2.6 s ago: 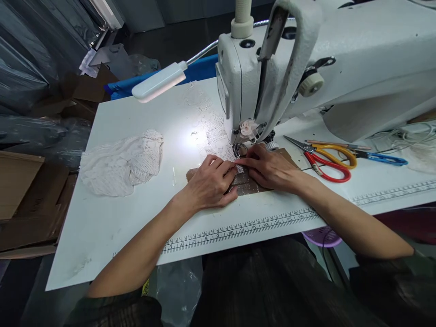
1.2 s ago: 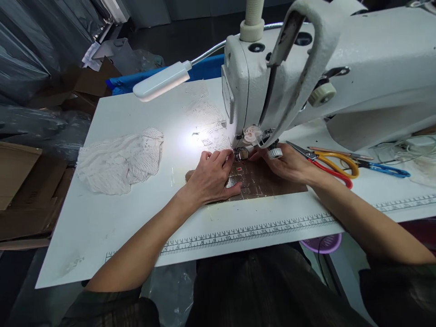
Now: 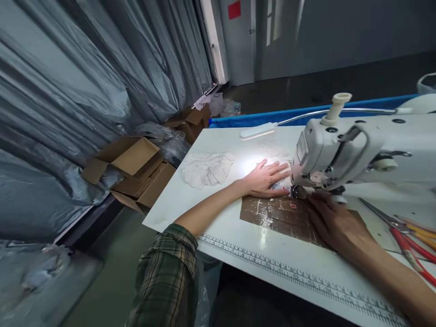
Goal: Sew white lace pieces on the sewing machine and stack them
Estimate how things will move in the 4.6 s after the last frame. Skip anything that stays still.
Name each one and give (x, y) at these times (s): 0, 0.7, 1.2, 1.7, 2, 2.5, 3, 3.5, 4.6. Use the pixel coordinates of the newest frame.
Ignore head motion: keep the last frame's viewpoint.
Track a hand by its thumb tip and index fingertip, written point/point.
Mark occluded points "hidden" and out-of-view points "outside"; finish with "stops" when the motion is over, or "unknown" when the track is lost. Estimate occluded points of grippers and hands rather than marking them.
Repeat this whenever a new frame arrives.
white lace piece: (281, 176) (277, 167) stops
white lace piece: hidden hidden (209, 168) (213, 168) (216, 169) (284, 222) (299, 218) (296, 220) (271, 210)
left hand: (286, 194)/(290, 175) (198, 157)/(194, 158) (197, 161)/(196, 162) (195, 159)/(196, 159) (209, 160)/(210, 162) (279, 205)/(279, 200) (279, 212)/(268, 200) (286, 225)/(285, 207) (270, 206)/(262, 186)
right hand: (308, 212)/(302, 198) (315, 206)/(304, 198) (314, 207)/(302, 198) (312, 210)/(303, 200) (309, 213)/(300, 206) (285, 227)/(288, 225) (310, 211)/(319, 213) (304, 207)/(308, 200) (301, 215)/(286, 202)

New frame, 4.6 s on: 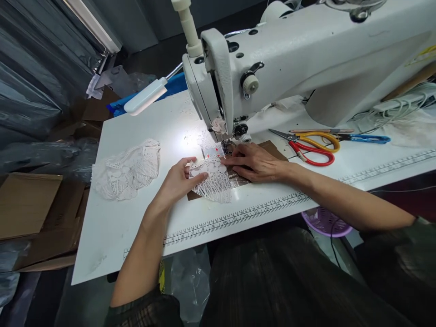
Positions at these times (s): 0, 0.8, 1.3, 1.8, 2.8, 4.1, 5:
white lace piece: (212, 179) (212, 180) (212, 179) (212, 180) (217, 179) (220, 171) (218, 165)
right hand: (234, 170)/(221, 165) (235, 168)/(224, 164) (241, 161)/(228, 161) (238, 173)/(226, 174) (237, 180)/(224, 181) (237, 173)/(226, 172) (237, 171)/(226, 168)

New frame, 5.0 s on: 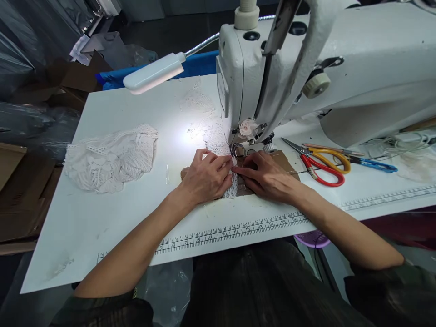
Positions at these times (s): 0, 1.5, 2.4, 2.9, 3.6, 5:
white lace piece: (223, 168) (226, 161) (224, 159) (224, 159) (225, 158) (222, 150)
left hand: (230, 175)/(234, 167) (230, 180)/(227, 180) (233, 179)/(232, 180) (227, 179)/(232, 181) (230, 181)/(234, 183) (233, 187)/(233, 180)
right hand: (245, 179)/(231, 173) (253, 178)/(243, 168) (245, 189)/(234, 184) (252, 163)/(241, 159) (249, 169)/(234, 164) (245, 172)/(232, 168)

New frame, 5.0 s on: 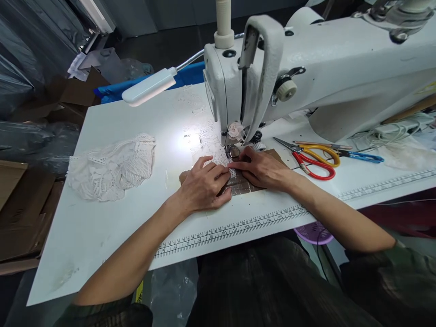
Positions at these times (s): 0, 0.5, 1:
white lace piece: (217, 153) (214, 149) (212, 146)
left hand: (230, 187)/(230, 180) (230, 185)/(232, 170) (230, 180)/(230, 162)

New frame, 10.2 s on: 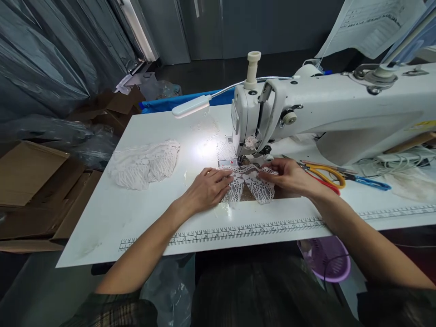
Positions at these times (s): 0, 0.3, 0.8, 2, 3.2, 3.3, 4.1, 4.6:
white lace piece: (247, 183) (242, 186) (230, 193) (231, 189) (229, 190) (229, 190) (232, 190) (235, 183)
left hand: (231, 190)/(237, 184) (236, 200)/(238, 185) (227, 188)/(222, 175) (232, 187)/(220, 170) (225, 189)/(221, 173) (225, 189)/(221, 174) (236, 186)/(238, 179) (238, 180)/(240, 170)

